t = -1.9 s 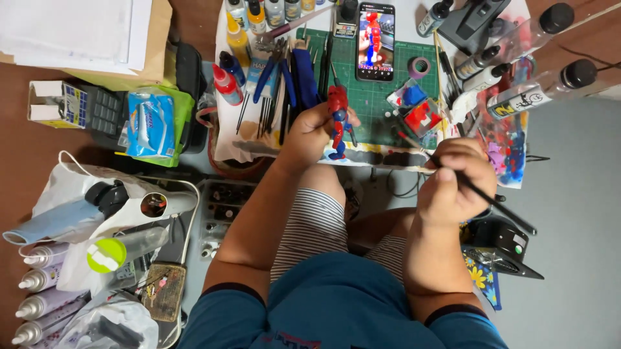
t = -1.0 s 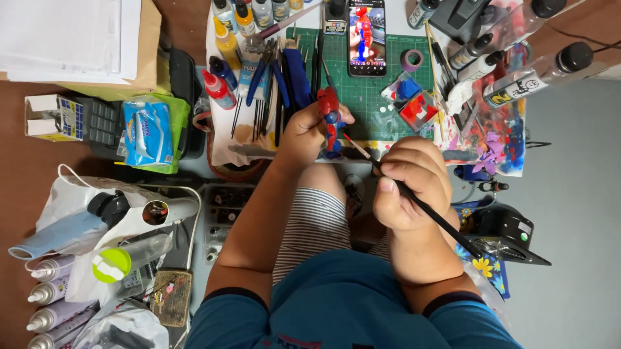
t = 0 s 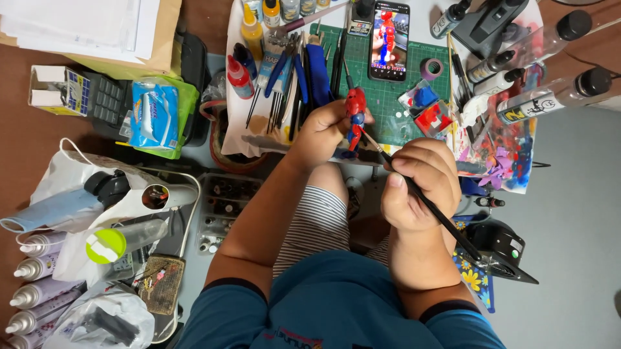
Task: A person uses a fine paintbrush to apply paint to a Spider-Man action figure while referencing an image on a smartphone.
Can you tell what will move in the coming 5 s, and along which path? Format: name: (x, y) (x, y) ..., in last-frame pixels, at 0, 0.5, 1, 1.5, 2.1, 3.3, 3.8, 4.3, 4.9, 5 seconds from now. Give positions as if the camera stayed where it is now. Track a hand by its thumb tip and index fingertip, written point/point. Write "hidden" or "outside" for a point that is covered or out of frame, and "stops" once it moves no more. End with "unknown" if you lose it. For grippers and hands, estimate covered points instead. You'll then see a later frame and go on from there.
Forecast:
long black fine paintbrush: (423, 198) (424, 199) (423, 195) (424, 196) (426, 194) (426, 191) (427, 191) (430, 194) (447, 198) (458, 198)
right hand: (391, 173)/(393, 165) (390, 173)/(391, 164) (394, 172)/(394, 163) (393, 172)/(392, 165) (396, 174)/(396, 165) (396, 170)/(397, 161) (396, 170)/(398, 162) (403, 173)/(401, 166) (421, 186)/(420, 176) (435, 185)/(433, 175)

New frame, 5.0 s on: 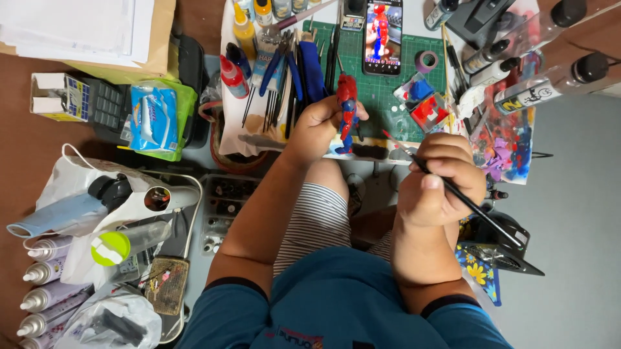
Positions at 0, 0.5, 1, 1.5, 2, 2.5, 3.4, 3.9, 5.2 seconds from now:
long black fine paintbrush: (452, 189) (460, 133) (399, 50) (407, 55) (416, 50) (409, 54) (407, 54) (414, 52) (418, 53)
right hand: (429, 177)/(427, 167) (456, 99)/(444, 88) (406, 56)/(392, 52) (418, 58)/(401, 51) (416, 40)/(411, 40) (419, 51)/(405, 46) (418, 58)/(397, 48) (416, 44)/(410, 41) (419, 42)/(416, 42)

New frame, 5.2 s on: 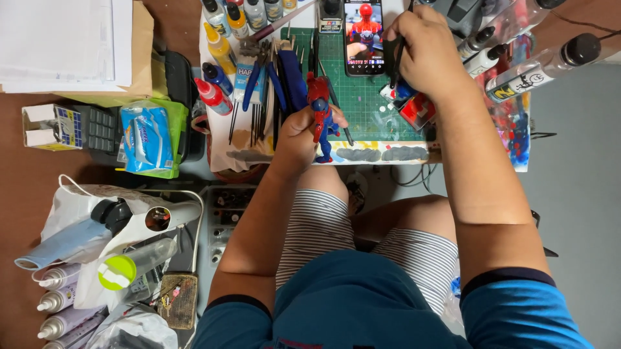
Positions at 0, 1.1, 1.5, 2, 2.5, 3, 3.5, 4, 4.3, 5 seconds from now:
red and blue Spider-Man action figure: (320, 115) (320, 115) (320, 115) (313, 109) (369, 154) (376, 177) (377, 182) (379, 183) (379, 182) (399, 190)
long black fine paintbrush: (399, 50) (396, 51) (396, 51) (419, 103) (499, 221) (478, 251) (473, 255) (474, 258) (473, 259) (493, 259)
left hand: (328, 124)/(342, 124) (327, 123)/(341, 123) (327, 124)/(341, 124) (326, 128)/(337, 125) (378, 179)/(391, 182) (383, 202)/(394, 207) (383, 208)/(395, 212) (387, 210)/(398, 214) (387, 207)/(399, 210) (404, 217)/(416, 220)
right hand: (398, 39)/(395, 40) (399, 42)/(390, 41) (399, 42)/(390, 42) (402, 92)/(403, 98) (481, 211)/(482, 203) (491, 259)/(467, 241) (481, 261)/(464, 243) (481, 265)/(462, 244) (482, 264)/(464, 244) (480, 253)/(482, 241)

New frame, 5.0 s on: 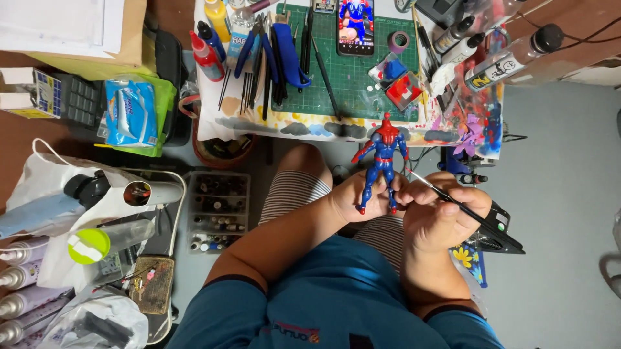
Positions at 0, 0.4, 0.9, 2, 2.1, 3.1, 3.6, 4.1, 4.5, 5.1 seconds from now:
red and blue Spider-Man action figure: (383, 159) (392, 179) (392, 186) (392, 187) (392, 186) (363, 154) (379, 167) (385, 174) stops
long black fine paintbrush: (466, 210) (522, 211) (531, 169) (518, 164) (518, 164) (445, 86) (530, 121) (510, 139) (505, 134) (504, 133)
left hand: (386, 185)/(397, 188) (390, 192)/(395, 201) (388, 196)/(397, 210) (391, 199)/(397, 200) (390, 198)/(397, 199) (364, 188)/(372, 185) (375, 194)/(387, 196) (381, 198)/(386, 198) stops
right hand: (454, 205)/(456, 195) (502, 211)/(496, 194) (477, 170)/(474, 167) (449, 166)/(450, 169) (449, 167)/(451, 168) (423, 85)/(420, 89) (485, 119)/(479, 120) (451, 143)/(444, 145) (446, 139)/(441, 144) (444, 139)/(438, 146)

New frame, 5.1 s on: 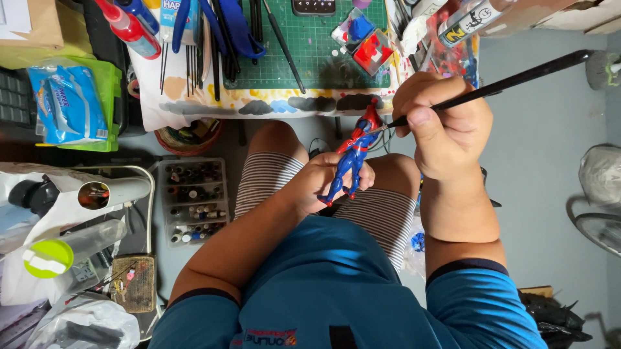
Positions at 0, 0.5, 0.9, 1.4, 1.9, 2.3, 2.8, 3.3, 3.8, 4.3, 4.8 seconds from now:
red and blue Spider-Man action figure: (355, 148) (355, 148) (355, 148) (355, 149) (355, 149) (355, 149) (355, 149) (348, 121) (344, 87) (307, 62) (261, 19)
long black fine paintbrush: (478, 93) (474, 93) (477, 92) (479, 92) (476, 91) (479, 88) (479, 87) (529, 184) outside (501, 123) (404, 19)
left hand: (353, 175)/(359, 174) (353, 174)/(359, 174) (353, 173)/(358, 174) (353, 175)/(359, 175) (354, 174)/(359, 175) (352, 176)/(357, 176) (353, 176)/(359, 176) (334, 128)/(344, 127) (335, 102)/(337, 99) (300, 88)/(302, 83) (270, 54)/(273, 54)
right hand: (413, 106)/(407, 114) (407, 109)/(403, 116) (411, 106)/(406, 113) (412, 107)/(408, 114) (409, 105)/(407, 114) (411, 102)/(408, 112) (410, 102)/(409, 111) (504, 170)/(496, 161) (482, 314)/(472, 309) (506, 160)/(512, 146) (391, 1)/outside

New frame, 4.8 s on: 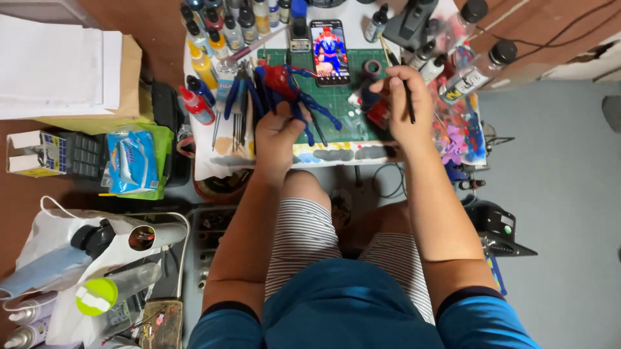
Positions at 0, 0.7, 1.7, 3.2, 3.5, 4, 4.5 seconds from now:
long black fine paintbrush: (406, 89) (355, 68) (354, 67) (350, 66) (358, 58) (359, 59) (364, 57)
left hand: (299, 120)/(301, 120) (306, 127)/(307, 122) stops
right hand: (394, 78)/(385, 71) (356, 58)/(343, 58) (359, 60)/(349, 58) (359, 71)/(340, 69) (367, 64)/(353, 58) (357, 62)/(352, 59) (356, 56)/(357, 56)

